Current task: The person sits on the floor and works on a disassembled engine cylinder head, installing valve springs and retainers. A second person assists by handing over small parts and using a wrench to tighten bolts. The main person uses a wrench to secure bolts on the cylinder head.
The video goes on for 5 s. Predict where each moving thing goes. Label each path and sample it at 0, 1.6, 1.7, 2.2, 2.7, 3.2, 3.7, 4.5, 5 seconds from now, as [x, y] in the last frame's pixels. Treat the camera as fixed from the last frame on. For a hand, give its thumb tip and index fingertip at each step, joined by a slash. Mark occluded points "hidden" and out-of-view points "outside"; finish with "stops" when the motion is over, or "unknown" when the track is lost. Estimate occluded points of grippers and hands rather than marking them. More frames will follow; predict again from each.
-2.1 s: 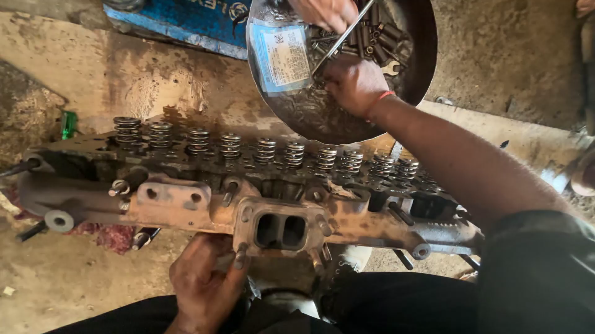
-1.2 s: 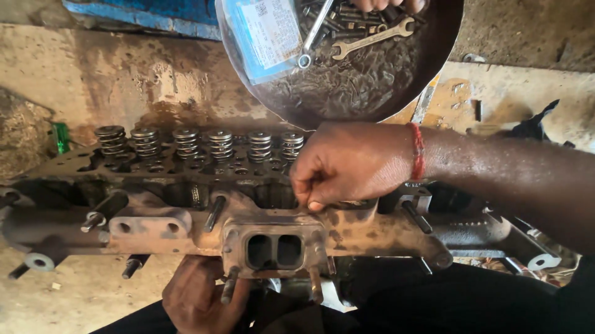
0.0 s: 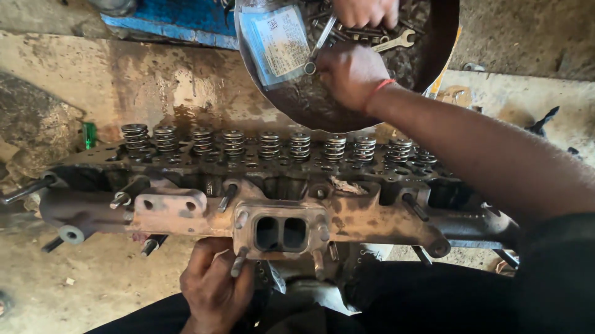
left hand: [245, 256]/[239, 253] [274, 168]/[262, 166] [275, 172]/[254, 174] [270, 198]/[247, 197] [255, 204]/[244, 200] [285, 164]/[277, 153] outside outside/[286, 313] outside/[284, 295]
right hand: [324, 79]/[322, 69] [348, 97]/[346, 85] [340, 111]/[335, 103] [347, 133]/[331, 118] [334, 140]/[323, 132] [313, 150]/[299, 141] [318, 163]/[303, 159] [317, 173]/[307, 170] [308, 185]/[293, 183]

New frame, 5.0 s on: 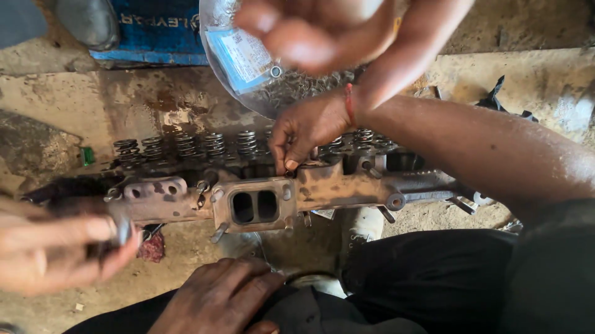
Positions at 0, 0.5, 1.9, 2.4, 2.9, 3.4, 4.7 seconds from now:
left hand: [275, 331]/[274, 276] outside/[286, 282] [245, 191]/[232, 192] [210, 192]/[194, 190] [239, 195]/[225, 202] [236, 189]/[224, 198] [240, 156]/[224, 169]
right hand: [281, 169]/[269, 171] [296, 138]/[268, 140] [327, 106]/[308, 95] [301, 140]/[291, 131] [298, 147]/[294, 141] [295, 146]/[284, 132] [445, 219]/[441, 180]

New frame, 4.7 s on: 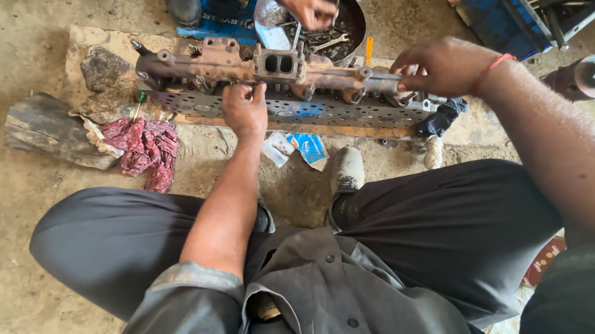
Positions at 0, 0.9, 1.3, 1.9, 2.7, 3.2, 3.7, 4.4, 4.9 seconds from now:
left hand: [263, 86]/[250, 93] [261, 88]/[250, 96] [259, 89]/[250, 94] [269, 217]/[271, 202] [253, 222]/[270, 208] [262, 187]/[283, 170] [256, 185]/[274, 165] [238, 207]/[262, 189] [251, 231]/[266, 190]
right hand: [398, 90]/[394, 72] [420, 61]/[419, 45] [416, 58]/[416, 42] [393, 82]/[391, 66] [423, 35]/[424, 19] [455, 74]/[455, 62] [442, 69]/[445, 58] [449, 61]/[455, 49] [441, 75]/[448, 64]

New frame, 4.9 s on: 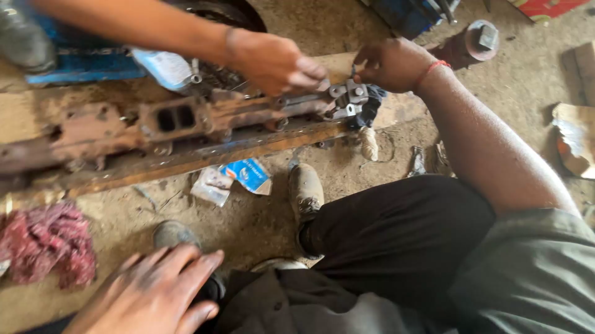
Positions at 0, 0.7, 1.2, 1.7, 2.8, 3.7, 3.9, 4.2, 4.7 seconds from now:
left hand: [209, 311]/[213, 255] outside outside [4, 178]/outside [1, 178]/outside [1, 178]/outside [2, 183]/outside outside outside
right hand: [356, 77]/[360, 62] [370, 90]/[372, 74] [361, 93]/[361, 79] [363, 99]/[362, 88] [356, 107]/[353, 93] [344, 117]/[338, 105] [340, 114]/[335, 108] [337, 114]/[338, 113] [335, 113]/[336, 114]

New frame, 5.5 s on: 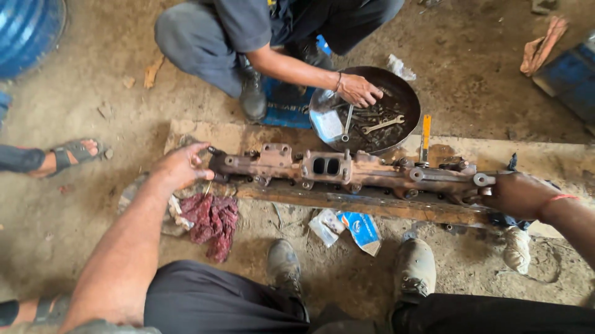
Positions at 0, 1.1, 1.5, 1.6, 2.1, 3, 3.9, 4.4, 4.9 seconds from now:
left hand: [212, 177]/[208, 143] [210, 178]/[205, 144] [207, 179]/[205, 146] [207, 180]/[205, 146] [205, 182]/[204, 147] [207, 180]/[203, 144] [214, 182]/[209, 143] [218, 190]/[214, 161] [223, 193]/[218, 165]
right hand: [481, 199]/[488, 198] [483, 201]/[483, 192] [481, 201]/[489, 199] [480, 202]/[487, 197] [488, 199]/[474, 181] [484, 202]/[484, 197] [475, 159]/[476, 154] [383, 138]/[384, 135] [384, 138]/[384, 134]

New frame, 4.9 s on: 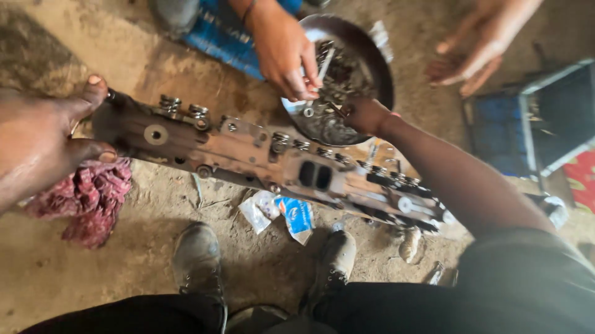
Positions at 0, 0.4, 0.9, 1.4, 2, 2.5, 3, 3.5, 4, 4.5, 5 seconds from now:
dark metal stud bolt: [337, 109] [449, 172] [436, 211] [395, 173] hidden hidden hidden hidden hidden hidden hidden
left hand: [108, 151]/[97, 98] [120, 122]/[109, 92] [427, 216]/[439, 191] [387, 159]/[397, 144] [353, 157]/[347, 147] [221, 115]/[230, 92] [118, 133]/[123, 105] [117, 128]/[108, 70] [106, 115]/[89, 96] [88, 112]/[69, 100] [96, 117]/[75, 104]
right hand: [343, 121]/[343, 115] [446, 202]/[424, 177] [423, 242]/[405, 217] [393, 207]/[388, 188] [405, 156]/[405, 149] [422, 136]/[422, 127] [436, 217]/[432, 201] [443, 230]/[442, 212] [431, 219]/[430, 208] [417, 214]/[416, 203] [426, 216]/[420, 208]

